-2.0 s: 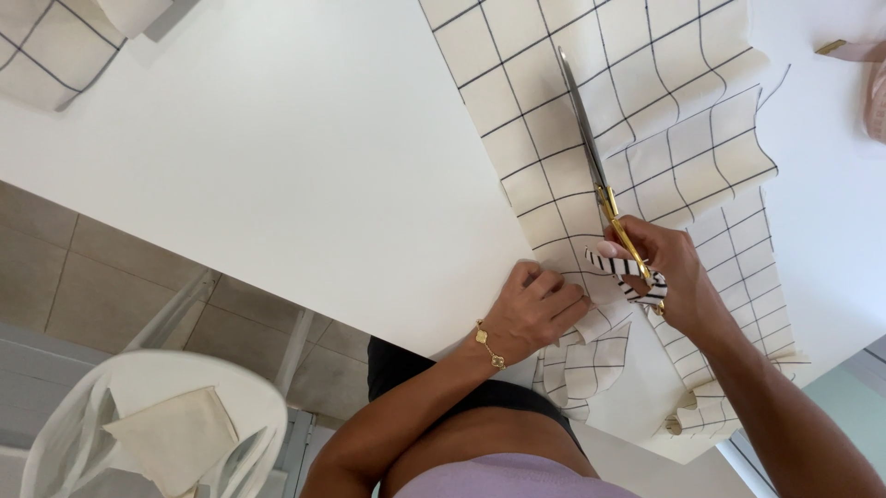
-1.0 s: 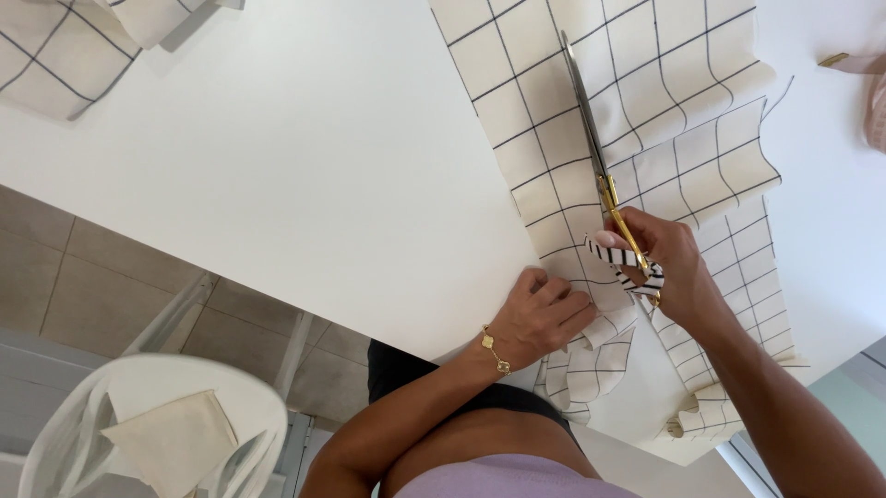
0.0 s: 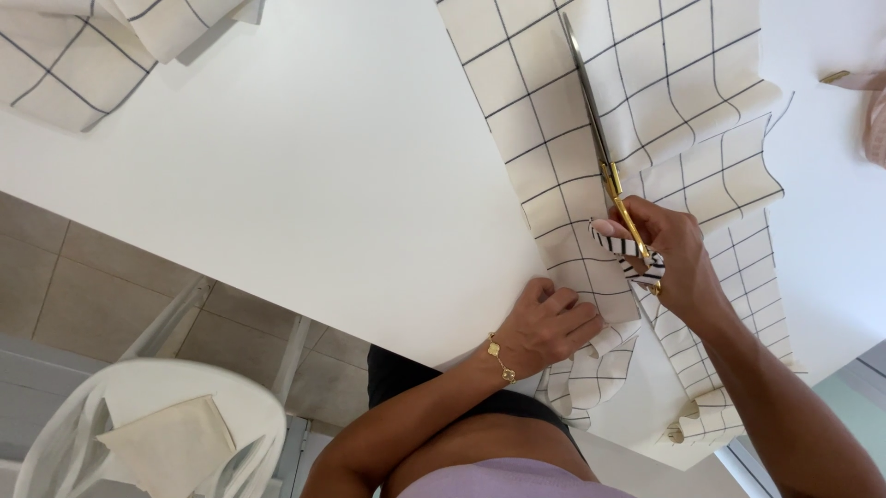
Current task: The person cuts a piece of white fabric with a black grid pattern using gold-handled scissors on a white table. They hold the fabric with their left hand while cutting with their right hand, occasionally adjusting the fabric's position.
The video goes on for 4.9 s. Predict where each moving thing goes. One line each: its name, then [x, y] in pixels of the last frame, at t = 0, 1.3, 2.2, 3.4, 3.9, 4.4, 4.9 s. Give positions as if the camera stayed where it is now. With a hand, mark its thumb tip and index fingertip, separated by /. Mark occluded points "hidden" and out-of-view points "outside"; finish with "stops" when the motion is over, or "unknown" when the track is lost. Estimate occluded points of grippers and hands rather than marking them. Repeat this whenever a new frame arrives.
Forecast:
gold-handled scissors: [611, 177] [603, 136] [603, 113] [604, 103] [802, 322] [733, 311] [761, 387]
large white grid-pattern fabric: [664, 152] [663, 141] [667, 124] [673, 104] [679, 142] [701, 145] [710, 194]
narrow grid-pattern fabric strip: [592, 367] [590, 361] [590, 361] [587, 367] [525, 209] [481, 225] [518, 322]
left hand: [597, 313]/[590, 323] [589, 304]/[586, 325] [575, 306]/[584, 327] [602, 324]/[587, 321] outside [536, 88]/outside [541, 228]/[527, 182]
right hand: [606, 244]/[599, 222] [615, 204]/[604, 202] [613, 187]/[602, 178] [605, 178]/[597, 174] [740, 362]/[741, 360] [687, 330]/[728, 312] [706, 392]/[743, 386]

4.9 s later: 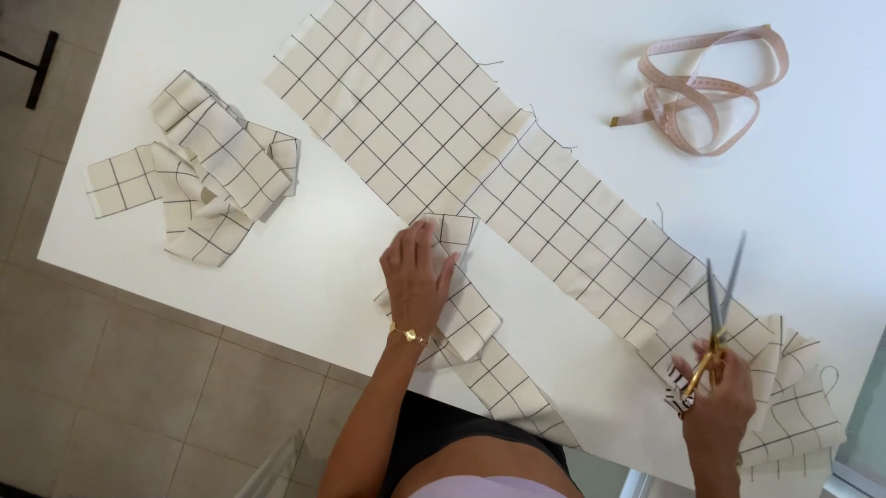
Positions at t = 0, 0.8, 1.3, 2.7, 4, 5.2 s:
gold-handled scissors: [716, 340] [513, 246] [503, 237] [490, 223] [482, 212] [460, 188]
large white grid-pattern fabric: [554, 201] [493, 152] [484, 154] [481, 158] [476, 154] [476, 150]
narrow grid-pattern fabric strip: [464, 318] [445, 278] [438, 267] [428, 275] [419, 276] [420, 279]
left hand: [456, 250]/[431, 223] [464, 237]/[451, 241] [459, 235]/[430, 198] [454, 239]/[434, 205] stops
right hand: [674, 361]/[704, 347] [516, 277]/[514, 272] [504, 268]/[508, 263] [490, 257]/[495, 250] [485, 248]/[488, 239] [461, 220]/[465, 218]

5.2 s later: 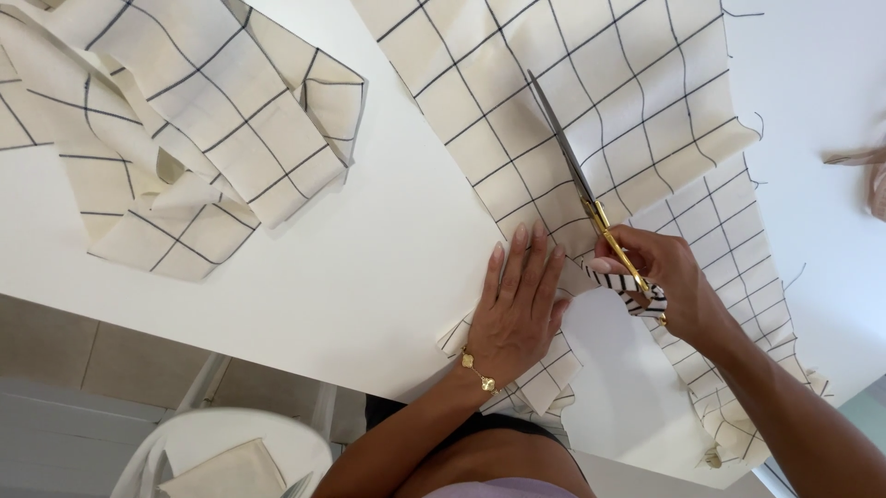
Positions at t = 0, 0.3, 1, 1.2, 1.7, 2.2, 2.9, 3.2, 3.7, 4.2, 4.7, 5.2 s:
gold-handled scissors: [595, 213] [596, 211] [584, 179] [584, 181] [585, 170] [574, 147] [567, 120] [565, 107] [570, 111] [553, 85] [547, 73] [540, 51]
large white grid-pattern fabric: [658, 180] [657, 179] [654, 164] [655, 164] [660, 160] [659, 150] [660, 127] [661, 116] [649, 106] [654, 80] [636, 70] [639, 188]
narrow grid-pattern fabric strip: [544, 373] [542, 372] [544, 372] [544, 371] [543, 372] [544, 373] [544, 372] [545, 368] [520, 328] [516, 277] [517, 248] [521, 240]
left hand: [568, 297]/[564, 248] [567, 297]/[563, 247] [568, 297]/[564, 248] [568, 296]/[564, 247] [570, 297]/[562, 250] [570, 299]/[562, 249] [573, 300]/[564, 250] [572, 299]/[565, 252] [546, 239]/[544, 190] [521, 165]/[443, 49] stops
right hand: [592, 269]/[590, 259] [592, 270]/[589, 259] [590, 238]/[583, 218] [586, 247]/[580, 225] [584, 239]/[588, 231] [574, 211]/[587, 215] [584, 199]/[578, 186] [573, 177]/[587, 182] [574, 188]/[584, 184] [568, 165]/[562, 152] [551, 150]/[556, 149] [553, 137]/[553, 126]

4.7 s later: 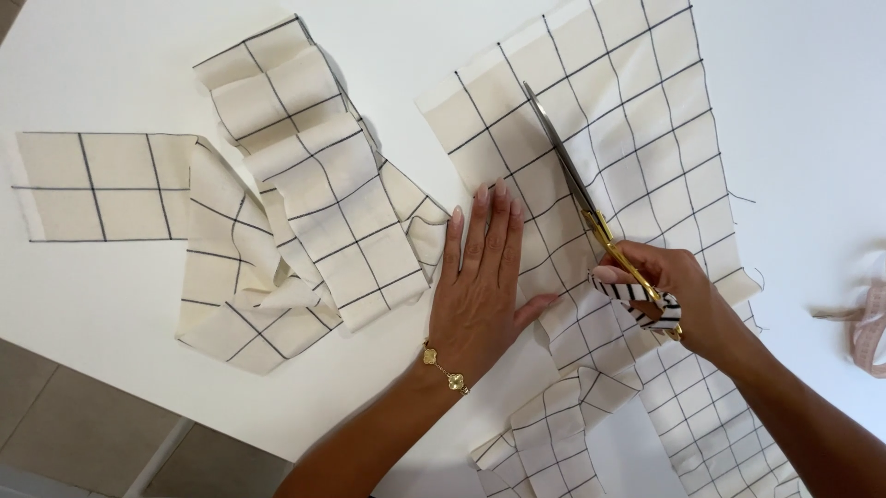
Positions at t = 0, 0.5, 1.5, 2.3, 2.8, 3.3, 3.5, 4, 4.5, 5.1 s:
gold-handled scissors: [595, 224] [588, 205] [579, 183] [576, 163] [565, 132] [568, 130] [568, 131] [722, 249] [756, 416] [763, 345]
large white grid-pattern fabric: [671, 235] [676, 330] [675, 323] [673, 313] [669, 291] [670, 290] [670, 290] [668, 346] [646, 178] [586, 60]
narrow grid-pattern fabric strip: [574, 373] [579, 366] [581, 355] [583, 348] [577, 329] [577, 329] [578, 329] [568, 368] [494, 290] hidden
left hand: [566, 293]/[520, 202] [564, 294]/[519, 203] [563, 294]/[520, 205] [561, 295]/[520, 205] [559, 295]/[520, 207] [558, 295]/[517, 207] [558, 296]/[518, 206] [537, 273]/[543, 274] [443, 343]/[533, 296] unknown
right hand: [598, 286]/[598, 283] [597, 274]/[594, 263] [591, 241]/[585, 242] [587, 233]/[579, 220] [575, 198]/[579, 204] [593, 222]/[589, 206] [599, 231]/[589, 203] [701, 307]/[698, 323] [696, 439]/[686, 427] [701, 331]/[708, 337]

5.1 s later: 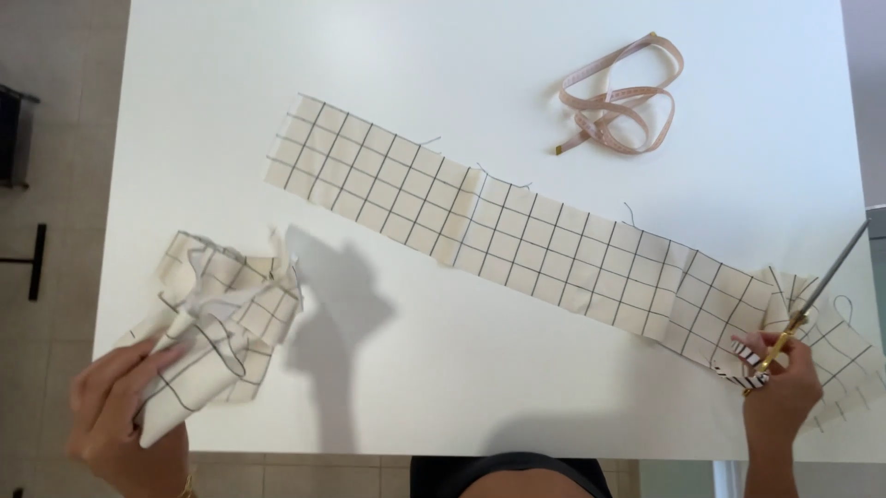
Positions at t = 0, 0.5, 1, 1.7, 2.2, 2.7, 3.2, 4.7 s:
gold-handled scissors: [795, 321] [786, 323] [624, 321] outside outside outside outside outside
large white grid-pattern fabric: [547, 249] [548, 246] [572, 251] [706, 315] [859, 346] outside outside outside
narrow grid-pattern fabric strip: [187, 360] [614, 485] stops
left hand: [205, 354]/[177, 346] [448, 250]/[433, 205] [456, 204]/[452, 170] [726, 343]/[710, 298] [795, 335]/[788, 315] outside outside outside
right hand: [751, 339]/[761, 339] [740, 331]/[765, 336] [590, 337]/[622, 321] outside outside outside outside outside

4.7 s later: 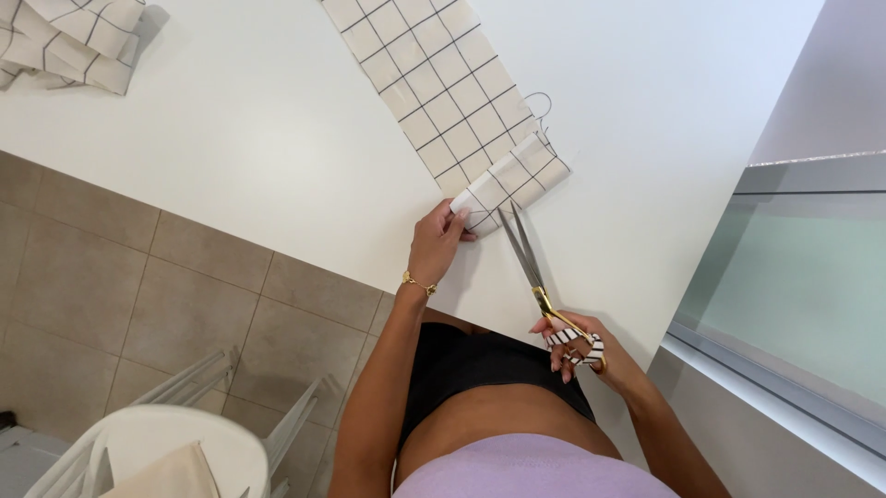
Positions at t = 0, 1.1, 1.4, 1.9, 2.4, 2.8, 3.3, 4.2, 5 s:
gold-handled scissors: [541, 296] [577, 165] outside outside [609, 370] [584, 327] [574, 305] [579, 311] [572, 283]
large white grid-pattern fabric: [443, 97] [425, 71] [423, 60] [441, 77] [463, 110] [470, 129] [481, 142] stops
loose dark thread: [540, 101] [548, 99] [670, 59] outside outside hidden hidden hidden hidden
left hand: [461, 216]/[468, 209] [453, 212]/[468, 209] [485, 212]/[480, 221] [524, 248]/[542, 246] [533, 246]/[538, 247] stops
right hand: [557, 329]/[539, 333] [555, 203]/[578, 192] [884, 6]/[866, 6] outside [605, 406]/[595, 399] [583, 356]/[577, 363] [575, 339]/[570, 333] [580, 347]/[580, 348] [574, 315]/[572, 318]

